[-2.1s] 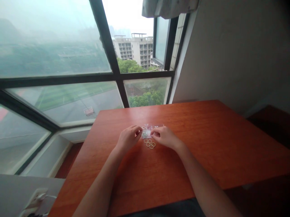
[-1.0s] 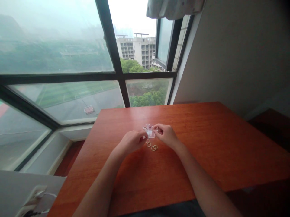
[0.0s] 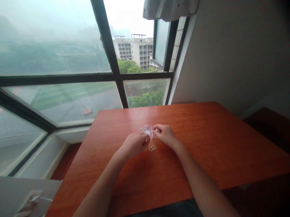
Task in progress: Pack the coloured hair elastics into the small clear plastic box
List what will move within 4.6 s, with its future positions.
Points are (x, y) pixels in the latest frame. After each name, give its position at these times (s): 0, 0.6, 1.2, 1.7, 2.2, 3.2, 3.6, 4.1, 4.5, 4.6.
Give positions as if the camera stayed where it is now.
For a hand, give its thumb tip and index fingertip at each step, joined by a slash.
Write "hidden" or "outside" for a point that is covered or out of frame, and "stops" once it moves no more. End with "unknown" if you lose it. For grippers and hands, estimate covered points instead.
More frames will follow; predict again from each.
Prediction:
pale yellow hair elastic: (153, 148) (153, 148) (151, 132) hidden hidden hidden hidden hidden hidden hidden
left hand: (145, 142)/(147, 144) (143, 135)/(144, 136) (141, 137)/(143, 138) (143, 141)/(143, 143) (144, 142)/(144, 145) (143, 134)/(144, 134) (140, 137)/(142, 137) (139, 141)/(141, 143) (141, 135)/(140, 127) (143, 138)/(140, 125)
right hand: (154, 132)/(153, 131) (155, 140)/(152, 141) (153, 135)/(152, 136) (153, 132)/(151, 131) (155, 131)/(153, 131) (152, 148)/(152, 147) (152, 145)/(151, 144) (151, 132)/(150, 132) (166, 128)/(164, 127) (166, 129)/(164, 130)

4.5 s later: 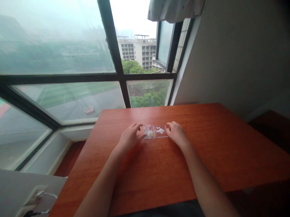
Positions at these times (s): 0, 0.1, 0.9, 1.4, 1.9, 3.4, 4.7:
small clear plastic box with hinged lid: (150, 132) (150, 132) (148, 131) (149, 132) (150, 132) (150, 132) (185, 121)
left hand: (144, 135)/(143, 127) (145, 138)/(143, 125) (149, 138)/(145, 125) (149, 140)/(147, 126) (148, 140)/(146, 127) (149, 139)/(147, 127) (147, 135)/(146, 127)
right hand: (168, 128)/(166, 128) (168, 130)/(166, 131) (152, 137)/(147, 130) (152, 137)/(149, 130) (153, 140)/(150, 127) (153, 139)/(151, 125) (183, 125)/(190, 121)

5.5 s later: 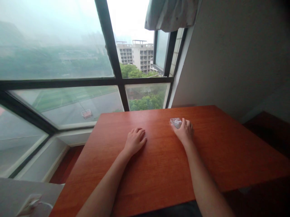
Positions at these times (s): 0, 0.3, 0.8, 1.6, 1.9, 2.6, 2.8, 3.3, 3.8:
small clear plastic box with hinged lid: (176, 123) (177, 124) (177, 124) (177, 124) (176, 123) (150, 130) (149, 132) (146, 133) (127, 127)
left hand: (146, 137)/(146, 132) (147, 139)/(147, 129) (148, 141)/(151, 132) (147, 141)/(150, 132) (148, 142)/(150, 133) (152, 143)/(146, 124) (153, 141)/(148, 127) (151, 143)/(147, 129) (132, 130)/(126, 120)
right hand: (173, 124)/(181, 119) (152, 133)/(152, 125) (149, 138)/(148, 132) (149, 137)/(147, 132) (172, 124)/(179, 118) (150, 135)/(152, 122) (147, 136)/(148, 125) (149, 133)/(147, 127) (154, 129)/(153, 125)

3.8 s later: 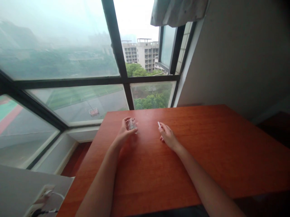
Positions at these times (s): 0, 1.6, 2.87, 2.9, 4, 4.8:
small clear plastic box with hinged lid: (132, 125) (133, 126) (144, 125) (143, 125) (136, 122) (136, 122)
bunch of coloured hair elastics: hidden hidden (130, 126) (130, 126) (132, 132) (132, 132)
left hand: (137, 129)/(131, 118) (137, 127)/(131, 117) (136, 132)/(137, 133) (135, 132)/(137, 132) (135, 130)/(135, 132) (151, 139)/(153, 139)
right hand: (160, 128)/(158, 124) (165, 128)/(161, 126) (151, 131)/(154, 125) (151, 130)/(154, 125) (151, 132)/(149, 126) (155, 136)/(152, 135)

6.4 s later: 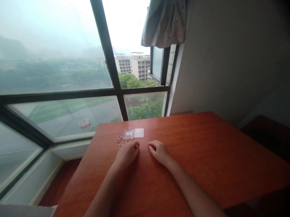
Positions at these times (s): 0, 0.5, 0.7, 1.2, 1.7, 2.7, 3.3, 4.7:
left hand: (137, 148)/(139, 149) (146, 151)/(148, 152) (146, 152)/(148, 152) (146, 151)/(148, 150) (146, 152)/(148, 152) (145, 152)/(149, 151) (145, 151)/(148, 151) (124, 141)/(123, 142)

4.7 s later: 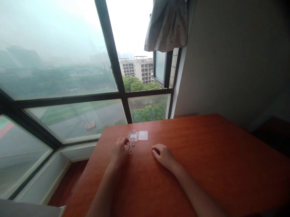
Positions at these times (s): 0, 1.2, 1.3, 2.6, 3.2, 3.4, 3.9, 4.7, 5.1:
small clear plastic box with hinged lid: (134, 136) (138, 138) (140, 140) (151, 143) stops
bunch of coloured hair elastics: (130, 148) hidden hidden (149, 160) (153, 162) (152, 162) (154, 163) stops
left hand: (129, 143)/(128, 144) (136, 143)/(135, 135) (138, 144)/(137, 136) (145, 153)/(147, 152) (148, 160)/(149, 159) (146, 162)/(147, 161) (148, 163)/(148, 162) (147, 159)/(149, 161) (144, 159)/(145, 161)
right hand: (154, 151)/(152, 151) (144, 145)/(143, 139) (146, 145)/(146, 140) (155, 147)/(155, 139) (162, 147)/(160, 138) (163, 150)/(160, 149) (157, 158)/(158, 157) (159, 154)/(157, 155) (164, 159)/(163, 159)

